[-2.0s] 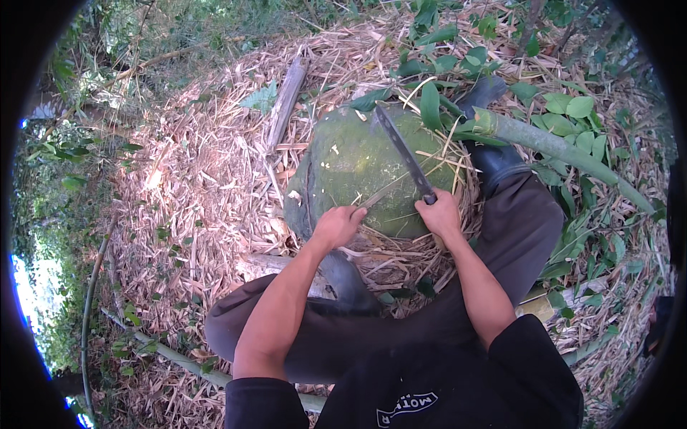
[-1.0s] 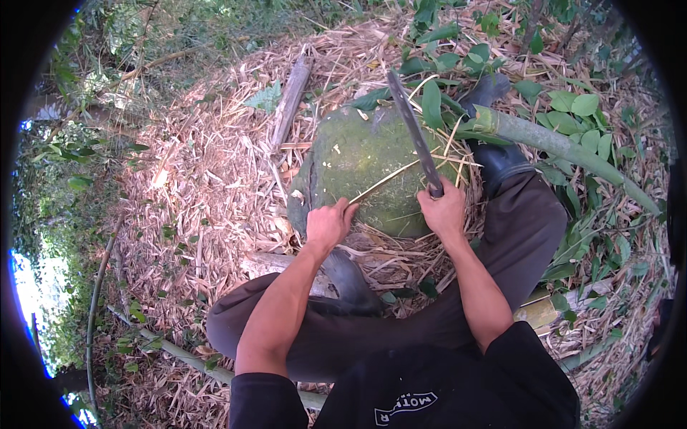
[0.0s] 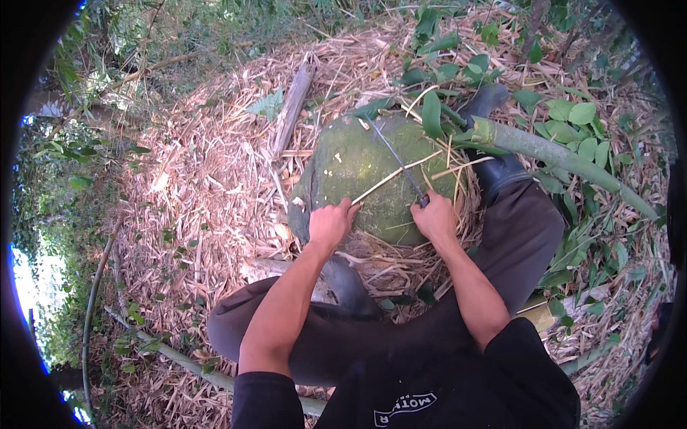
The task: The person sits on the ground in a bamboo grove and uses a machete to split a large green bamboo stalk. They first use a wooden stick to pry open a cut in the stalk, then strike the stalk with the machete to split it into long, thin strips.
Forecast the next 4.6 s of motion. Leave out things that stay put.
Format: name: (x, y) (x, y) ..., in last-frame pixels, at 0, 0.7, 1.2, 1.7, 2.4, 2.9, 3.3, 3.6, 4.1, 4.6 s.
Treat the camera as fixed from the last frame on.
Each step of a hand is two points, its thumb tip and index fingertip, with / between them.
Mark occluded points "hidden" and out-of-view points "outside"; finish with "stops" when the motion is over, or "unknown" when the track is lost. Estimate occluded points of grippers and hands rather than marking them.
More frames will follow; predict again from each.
machete: (399, 162) (421, 159) (378, 199) (363, 209) (381, 200) (369, 211) (365, 208) (365, 211) (382, 186) (390, 177)
thin bamboo stick: (382, 182) (368, 194) (368, 224) (383, 213) (386, 220) (388, 219) (376, 221) (374, 223) (375, 221) (380, 214)
left hand: (357, 208)/(345, 212) (357, 209)/(352, 224) (359, 227)/(367, 243) (375, 222)/(384, 243) (382, 227)/(385, 246) (384, 231)/(378, 247) (362, 225)/(376, 238) (361, 224)/(373, 235) (367, 223)/(381, 237) (369, 227)/(376, 230)
right hand: (418, 205)/(426, 204) (424, 204)/(429, 206) (415, 224)/(421, 215) (406, 230)/(413, 222) (415, 220)/(422, 213) (413, 226)/(421, 219) (405, 230)/(411, 222) (406, 229)/(414, 221) (414, 216)/(421, 208) (414, 211)/(421, 210)

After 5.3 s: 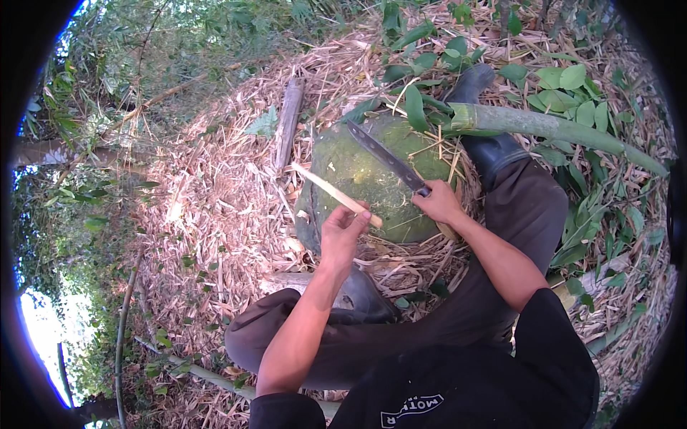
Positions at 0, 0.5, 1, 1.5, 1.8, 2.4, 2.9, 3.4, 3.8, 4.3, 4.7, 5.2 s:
machete: (391, 162) (391, 161) (379, 152) (331, 156) (330, 155) (331, 155) (331, 158) (343, 157) (336, 159) (351, 156) (355, 154) (355, 163)
thin bamboo stick: (338, 195) (326, 202) (357, 188) (367, 184) (370, 185) (371, 184) (368, 183) (375, 184) (358, 192) (369, 183) (370, 168) (372, 180)
left hand: (368, 213)/(367, 205) (344, 191)/(340, 186) (364, 188)/(362, 185) (370, 187)/(366, 191) (372, 190)/(368, 191) (371, 190)/(368, 188) (369, 191)/(366, 188) (372, 197)/(372, 193) (366, 211)/(359, 201) (340, 192)/(339, 190) (334, 184)/(326, 178) (370, 192)/(357, 172)
right hand: (414, 198)/(422, 197) (414, 196)/(422, 196) (407, 201)/(414, 200) (370, 207)/(383, 205) (365, 208)/(377, 198) (369, 209)/(381, 200) (370, 208)/(382, 201) (378, 213)/(389, 203) (378, 213)/(390, 206) (382, 196)/(396, 192) (383, 185)/(399, 187) (388, 202)/(401, 200)

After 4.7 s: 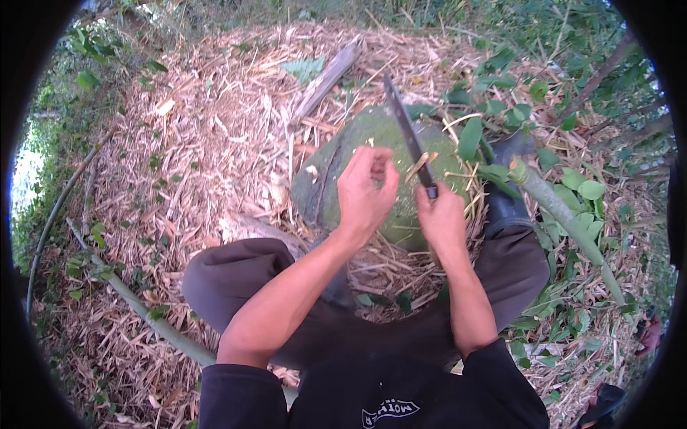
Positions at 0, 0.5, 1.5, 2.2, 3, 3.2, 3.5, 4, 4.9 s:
machete: (412, 145) (396, 152) (420, 150) (420, 148) (416, 148) (409, 145) (421, 147) (423, 147) (431, 141)
thin bamboo stick: (419, 165) (428, 178) (418, 185) (419, 187) (421, 186) (411, 190) (420, 185) (422, 184) (427, 173)
left hand: (393, 161)/(389, 151) (419, 187)/(419, 163) (414, 191)/(418, 180) (416, 192)/(420, 181) (416, 191)/(421, 179) (413, 191)/(418, 178) (414, 192)/(418, 181) (418, 189)/(423, 175) (389, 176)/(388, 162)
right hand: (424, 186)/(432, 196) (407, 202)/(417, 207) (424, 212)/(432, 210) (424, 213)/(433, 209) (425, 211)/(434, 208) (420, 211)/(431, 208) (424, 211)/(434, 208) (432, 212)/(440, 211) (434, 194)/(440, 201)

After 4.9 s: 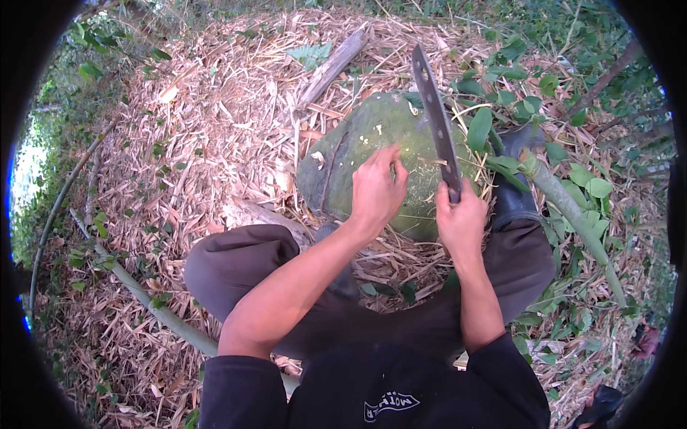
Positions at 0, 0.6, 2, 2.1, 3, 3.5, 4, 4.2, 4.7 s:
machete: (439, 129) (422, 135) (407, 146) (405, 146) (435, 147) (422, 138) (417, 138) (409, 139) (414, 134)
thin bamboo stick: (435, 162) (435, 159) (426, 166) (422, 166) (416, 170) (418, 179) (417, 184) (415, 182) (418, 176)
left hand: (396, 164)/(395, 149) (427, 175)/(430, 148) (415, 172)/(418, 163) (416, 172)/(418, 163) (415, 172)/(414, 165) (416, 182)/(416, 176) (418, 186)/(421, 177) (417, 185)/(422, 173) (416, 184)/(420, 169)
right hand: (442, 184)/(447, 191) (428, 181)/(436, 189) (415, 193)/(423, 195) (416, 193)/(424, 195) (429, 192)/(433, 198) (425, 207)/(434, 206) stops

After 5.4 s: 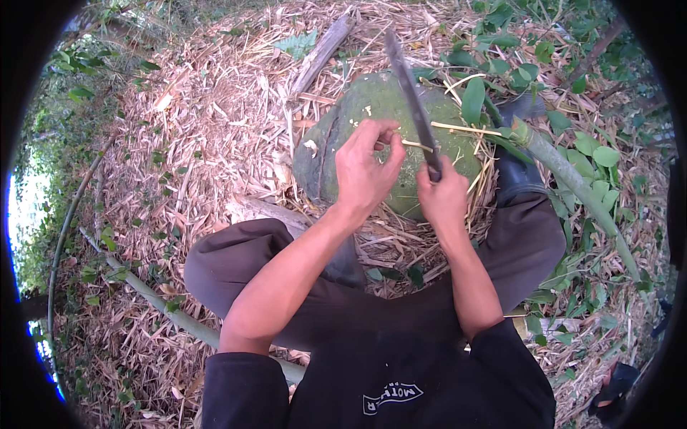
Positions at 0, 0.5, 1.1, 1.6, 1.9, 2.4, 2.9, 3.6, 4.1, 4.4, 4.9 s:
machete: (416, 113) (391, 106) (382, 109) (386, 119) (385, 121) (383, 123) (492, 78) (468, 136) (458, 133) (486, 80) (407, 77)
thin bamboo stick: (413, 144) (411, 136) (392, 132) (409, 158) (398, 150) (380, 139) (318, 82) hidden hidden hidden hidden
left hand: (394, 142)/(392, 126) (411, 148)/(412, 125) (393, 137)/(393, 130) (408, 159)/(411, 150) (412, 161)/(419, 144) (374, 134)/(376, 127) (353, 94)/(348, 82) (417, 242)/(436, 211) (196, 311)/(183, 302) (285, 287)/(278, 291) (283, 302)/(279, 296)
right hand: (421, 168)/(429, 170) (406, 160)/(417, 162) (400, 160)/(411, 160) (399, 163)/(411, 166) (395, 168)/(399, 170) (395, 167)/(400, 159) (477, 123)/(483, 119) (470, 183)/(479, 172) (487, 175)/(493, 155) (533, 134)/(539, 103) (472, 72)/(456, 41)

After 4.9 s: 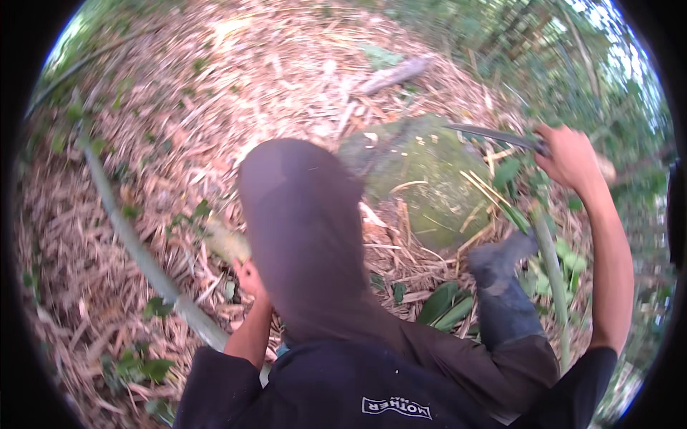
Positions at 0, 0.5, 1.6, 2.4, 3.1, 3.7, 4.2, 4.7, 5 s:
machete: (505, 137) (523, 147) (604, 217) outside outside (383, 54) (348, 26) (322, 13) outside
wide split bamboo slab: hidden hidden hidden hidden (288, 0) (288, 0) (283, 8) outside outside
left hand: (249, 263)/(247, 255) (238, 276)/(237, 272) outside (131, 279)/(140, 282) (164, 73)/(167, 77) (189, 28)/(187, 35) (240, 33)/(236, 34) (244, 4)/(245, 8) outside
right hand: (544, 158)/(545, 136) (558, 156)/(554, 137) (627, 251)/(632, 259) (411, 56)/(431, 70) outside (384, 49)/(388, 54) (335, 1)/(347, 4) outside outside

